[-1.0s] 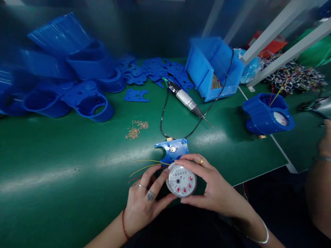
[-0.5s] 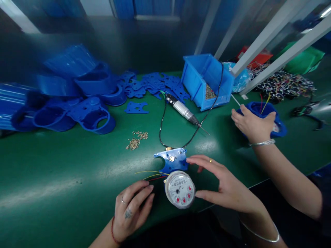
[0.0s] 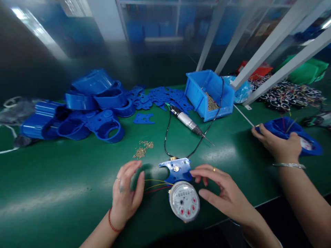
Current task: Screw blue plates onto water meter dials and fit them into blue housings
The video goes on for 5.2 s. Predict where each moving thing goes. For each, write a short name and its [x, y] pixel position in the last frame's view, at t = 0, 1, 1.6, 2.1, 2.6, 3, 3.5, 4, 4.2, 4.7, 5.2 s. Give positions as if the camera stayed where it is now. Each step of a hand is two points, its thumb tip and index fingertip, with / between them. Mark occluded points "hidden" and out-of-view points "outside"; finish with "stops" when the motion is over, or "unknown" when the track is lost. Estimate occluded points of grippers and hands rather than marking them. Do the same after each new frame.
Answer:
blue plastic housing: [105, 126] [105, 126] [104, 127] [143, 143] [122, 166] [129, 165] [80, 169] [90, 174] [91, 174] [115, 171] [123, 177]
flat blue plate: [143, 119] [155, 118] stops
left hand: [141, 174]/[143, 164] [133, 158]/[129, 149] [117, 137]/[112, 135] [143, 179]/[142, 174] [102, 176]/[110, 156] [115, 188]/[95, 153] [55, 186]/[69, 167] [68, 183]/[81, 165] [68, 183]/[85, 166] [103, 178]/[106, 179] [113, 187]/[111, 183]
right hand: [199, 191]/[190, 176] [164, 113]/[163, 116] [170, 127]/[167, 121] [149, 159]/[152, 137] [152, 179]/[150, 160] [138, 203]/[149, 151] [155, 202]/[149, 175] [160, 191]/[155, 187] [159, 193]/[160, 201] [157, 181]/[146, 175] [162, 180]/[150, 175]

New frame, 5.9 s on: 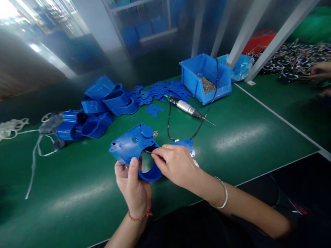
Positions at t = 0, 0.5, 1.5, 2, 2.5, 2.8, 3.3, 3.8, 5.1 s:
blue plastic housing: [136, 150] [137, 151] [142, 153] [141, 154] [149, 155] [159, 157] [177, 155] [172, 160] [183, 159]
left hand: [135, 157]/[130, 157] [139, 160]/[132, 162] [146, 162]/[138, 163] [145, 162]/[137, 162] [156, 164]/[142, 161] [174, 170]/[152, 157] [186, 177]/[182, 164] [161, 150]/[165, 139] [167, 154]/[176, 152]
right hand: [153, 154]/[152, 157] [154, 153]/[156, 155] [156, 154]/[159, 157] [156, 153]/[158, 157] [168, 159]/[165, 156] [181, 148]/[179, 134] [189, 152]/[188, 138] [195, 144]/[185, 138] [191, 135]/[186, 133]

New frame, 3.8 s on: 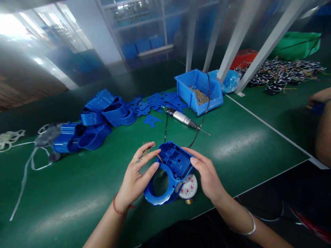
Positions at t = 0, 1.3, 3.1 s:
blue plastic housing: [169, 172] [179, 171] [183, 177]
left hand: [157, 162]/[162, 152] [163, 167]/[172, 165] [168, 166]/[168, 159]
right hand: [190, 156]/[180, 150] [186, 147]/[182, 144] [197, 161]/[189, 156]

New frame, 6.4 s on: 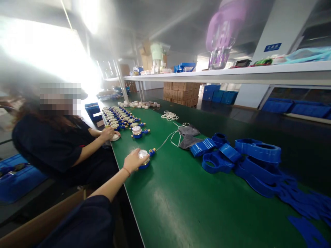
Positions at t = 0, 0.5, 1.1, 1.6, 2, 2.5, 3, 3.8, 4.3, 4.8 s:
water meter with white dial: [144, 158] [184, 242] outside outside outside outside outside outside stops
flat blue plate: [308, 231] [308, 231] [308, 231] [308, 231] [308, 231] [308, 231] [308, 231] [311, 231] outside outside
left hand: [148, 155]/[143, 153] outside/[184, 222] outside outside outside outside outside outside outside outside

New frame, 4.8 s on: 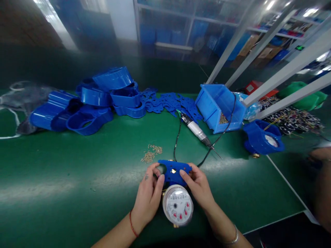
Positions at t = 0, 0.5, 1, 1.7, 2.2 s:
water meter with white dial: [178, 204] [179, 204] [178, 210] [176, 218] [176, 218]
flat blue plate: [175, 172] [173, 172] [171, 181] stops
left hand: [161, 175]/[160, 166] [180, 214]/[178, 188] [195, 232]/[195, 219] [161, 211]/[167, 206] [143, 154]/[146, 152]
right hand: [181, 171]/[182, 172] [177, 170]/[179, 173] [176, 179]/[180, 181] [198, 155]/[202, 145] [194, 133]/[199, 121]

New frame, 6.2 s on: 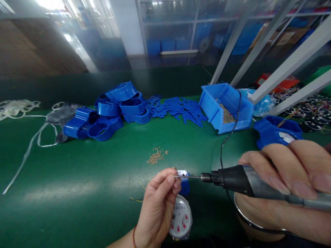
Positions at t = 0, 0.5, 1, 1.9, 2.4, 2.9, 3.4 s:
water meter with white dial: [179, 216] [179, 216] [179, 216] [167, 202] [166, 202] [169, 201] [169, 201]
electric screwdriver: hidden hidden [240, 186] [197, 195] [191, 197] [187, 192] [183, 188]
small brass screw: [176, 176] [178, 177] [172, 178] [151, 187] [147, 190] [145, 191] [144, 192]
left hand: [176, 174]/[174, 172] [178, 180]/[169, 161] [178, 247]/[167, 236] [204, 233]/[198, 233] [203, 235]/[201, 234] [204, 229]/[198, 229] [203, 229]/[204, 226]

